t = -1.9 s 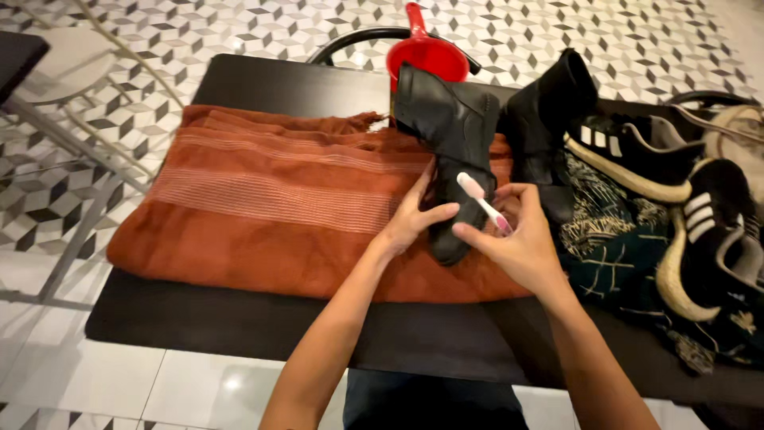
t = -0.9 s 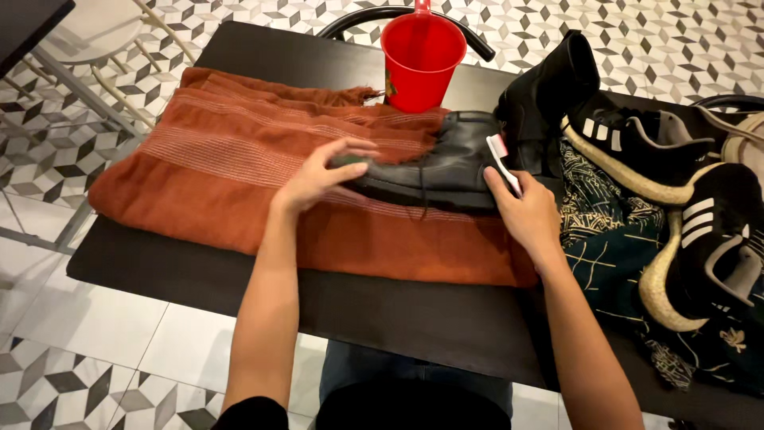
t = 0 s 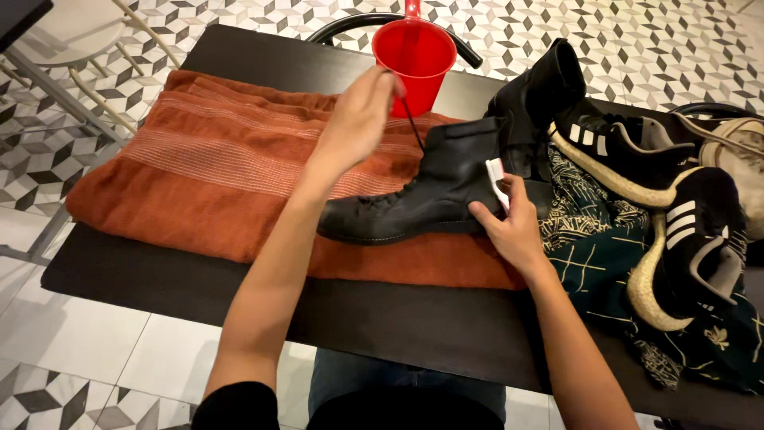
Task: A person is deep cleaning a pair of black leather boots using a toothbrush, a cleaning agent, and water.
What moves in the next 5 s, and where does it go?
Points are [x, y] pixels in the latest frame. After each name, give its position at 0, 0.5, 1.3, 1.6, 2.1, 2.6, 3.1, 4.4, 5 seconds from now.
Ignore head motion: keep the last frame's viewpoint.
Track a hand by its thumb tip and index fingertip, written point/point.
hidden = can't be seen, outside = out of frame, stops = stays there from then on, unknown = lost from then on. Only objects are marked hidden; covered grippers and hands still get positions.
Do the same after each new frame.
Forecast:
black leather boot: [436, 193] [437, 198] [434, 190] [412, 167] [361, 148] [358, 160] [333, 144] [342, 144] [358, 152]
white and pink toothbrush: [499, 189] [496, 194] [492, 187] [488, 140] [410, 109] [382, 117] [386, 114] hidden [435, 79]
left hand: [386, 76]/[402, 101] [456, 116]/[467, 123] [393, 227]/[382, 188] [349, 257]/[359, 189] [353, 256]/[318, 195] [326, 173]/[310, 185] [322, 98]/[351, 112] [324, 100]/[351, 116] [344, 116]/[352, 120]
right hand: [474, 204]/[495, 181] [472, 210]/[494, 181] [473, 201]/[490, 179] [457, 159]/[467, 136] [409, 126]/[410, 106] [381, 138]/[382, 118] [388, 135]/[386, 117] [423, 73]/[424, 62] [451, 106]/[451, 97]

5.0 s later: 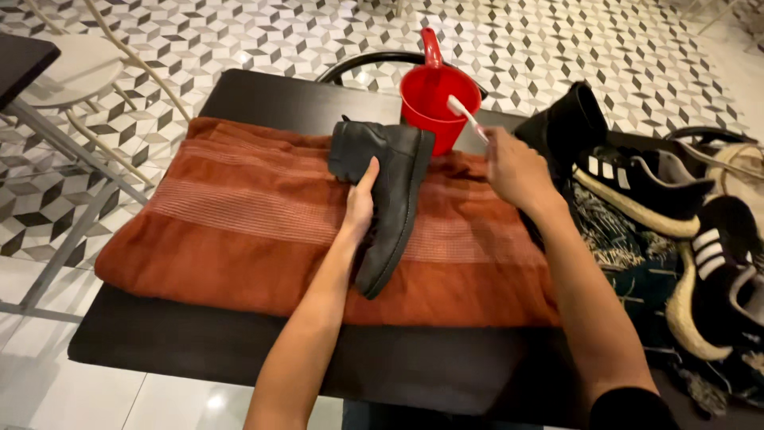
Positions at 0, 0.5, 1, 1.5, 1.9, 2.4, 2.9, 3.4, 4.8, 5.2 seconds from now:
black leather boot: [390, 191] [407, 200] [418, 208] [421, 209] [421, 207] [422, 207] [422, 207] stops
white and pink toothbrush: [472, 122] [510, 167] [445, 277] [483, 237] [476, 243] [475, 240] [467, 241] [450, 262] [470, 248] [501, 216]
left hand: [379, 158]/[381, 160] [395, 172]/[397, 171] [431, 183]/[425, 182] [438, 183]/[431, 193] [435, 181]/[427, 192] [436, 178]/[428, 194] [428, 174]/[424, 196] [425, 178]/[420, 202] [412, 184]/[399, 217] [411, 183]/[398, 214]
right hand: [491, 148]/[486, 137] [517, 196]/[512, 179] [459, 296]/[441, 276] [490, 256]/[475, 241] [481, 258]/[469, 239] [483, 261]/[472, 242] [472, 256]/[463, 252] [461, 279]/[451, 257] [484, 276]/[473, 250] [513, 245]/[506, 217]

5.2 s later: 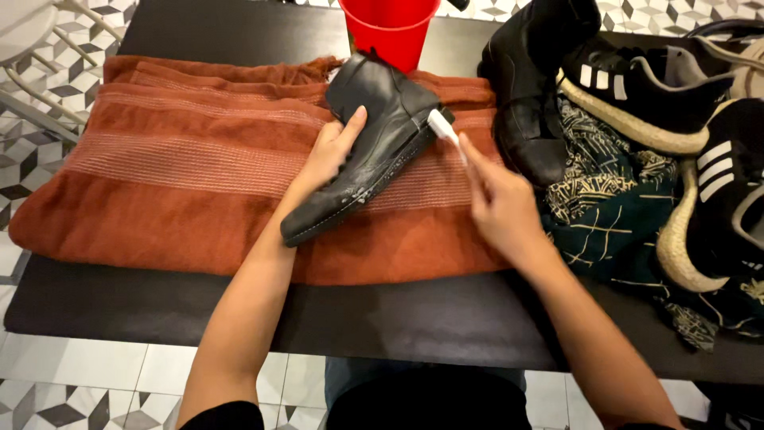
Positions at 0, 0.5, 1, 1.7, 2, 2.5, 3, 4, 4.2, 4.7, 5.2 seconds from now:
white and pink toothbrush: [456, 141] [473, 131] [442, 162] [466, 136] [375, 235] [388, 214] [395, 203] [412, 202] [461, 145] [473, 133] [475, 125]
right hand: [472, 175]/[461, 141] [488, 163]/[477, 131] [451, 184]/[440, 167] [476, 168]/[469, 137] [387, 248]/[368, 236] [402, 234]/[387, 213] [414, 224]/[397, 201] [431, 198]/[419, 176] [472, 173]/[461, 144] [486, 168]/[473, 139] [485, 153]/[477, 123]

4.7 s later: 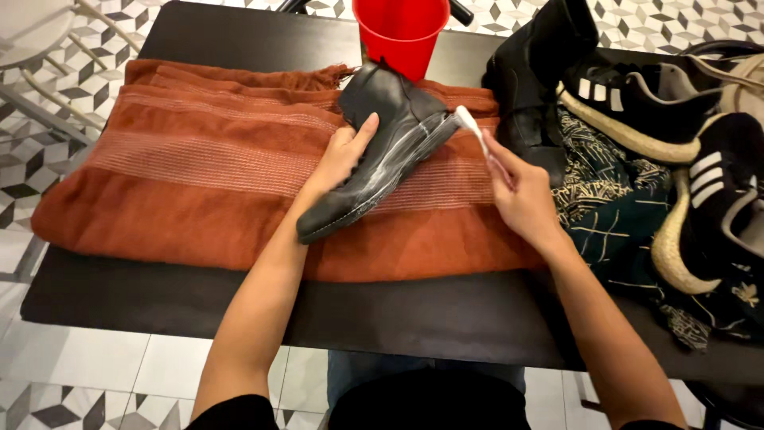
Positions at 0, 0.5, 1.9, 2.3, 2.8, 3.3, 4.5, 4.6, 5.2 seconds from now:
white and pink toothbrush: [481, 139] [482, 131] [403, 203] [403, 208] [393, 216] [425, 193] [470, 142] [443, 167] [441, 158]
left hand: [375, 118]/[364, 156] [379, 121]/[369, 159] [387, 111]/[382, 153] [384, 121]/[379, 158] [389, 120]/[379, 160] [379, 118]/[367, 160] stops
right hand: [493, 171]/[481, 144] [491, 158]/[484, 130] [417, 219]/[400, 202] [419, 227]/[402, 208] [418, 234]/[388, 214] [447, 217]/[428, 194] [484, 171]/[473, 142] [460, 197]/[441, 165] [452, 188]/[439, 156]

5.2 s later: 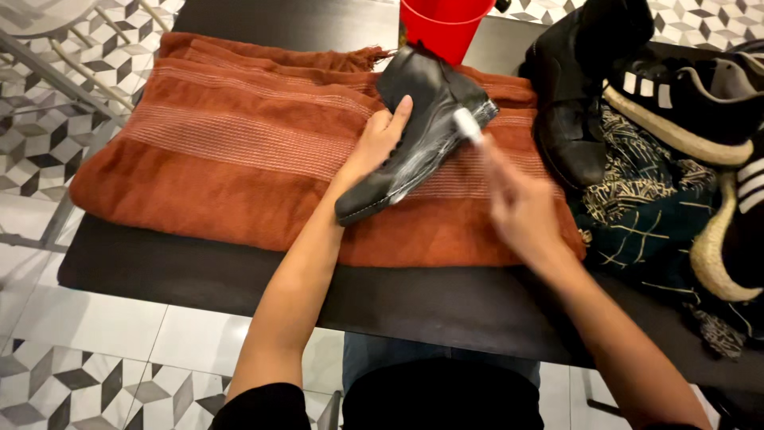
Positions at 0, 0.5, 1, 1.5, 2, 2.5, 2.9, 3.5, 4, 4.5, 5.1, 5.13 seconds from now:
white and pink toothbrush: [481, 145] [517, 127] [474, 154] [466, 154] [464, 156] [458, 164] [457, 155] [469, 175] [435, 172] [413, 199] [402, 215] [410, 207]
left hand: [408, 101]/[398, 141] [411, 103]/[403, 145] [411, 101]/[400, 141] [414, 97]/[400, 140] [414, 100]/[399, 142] [413, 101]/[398, 142] [409, 99]/[397, 142] [407, 103]/[392, 146] [400, 89]/[397, 125] [397, 96]/[393, 134] [391, 98]/[392, 137] [391, 99]/[392, 137]
right hand: [489, 176]/[479, 142] [526, 156]/[518, 126] [483, 181]/[467, 151] [478, 179]/[463, 155] [480, 183]/[462, 157] [478, 190]/[454, 161] [484, 189]/[460, 154] [494, 206]/[475, 176] [459, 203]/[437, 173] [446, 233]/[415, 202] [435, 240]/[402, 215] [445, 230]/[415, 203]

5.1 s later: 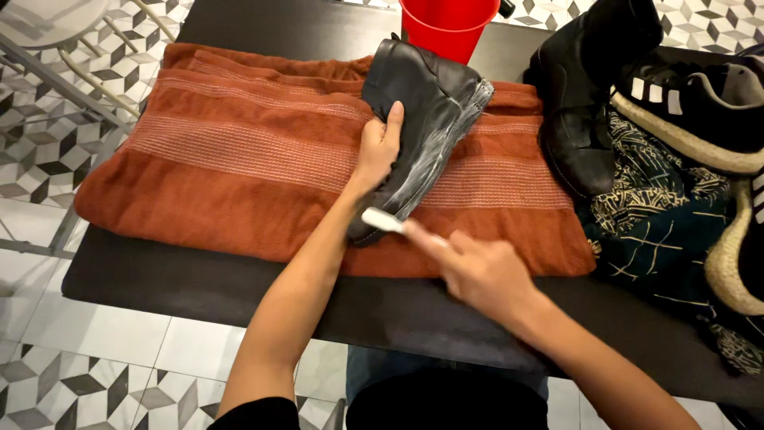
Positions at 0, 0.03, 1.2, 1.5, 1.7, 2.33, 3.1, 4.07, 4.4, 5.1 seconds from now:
black leather boot: [418, 131] [417, 131] [443, 146] [446, 147] [445, 147] [437, 139] [437, 134] [512, 120] stops
white and pink toothbrush: [408, 229] [416, 221] [511, 154] [462, 197] [506, 159] [472, 185] [509, 138] [481, 201] [478, 208] [498, 186]
left hand: [396, 109]/[397, 147] [397, 109]/[397, 147] [438, 112]/[435, 138] [443, 115]/[437, 141] [444, 114]/[437, 141] [430, 105]/[425, 141] [399, 227]/[392, 173] [436, 199]/[445, 159] [437, 204]/[443, 161] [437, 206]/[442, 161]
right hand: [442, 255]/[408, 230] [452, 245]/[421, 218] [527, 193]/[511, 175] [481, 225]/[461, 199] [511, 181]/[497, 155] [493, 211]/[476, 177] [519, 169]/[508, 135] [494, 232]/[480, 196] [492, 241]/[479, 208] [505, 226]/[500, 189]

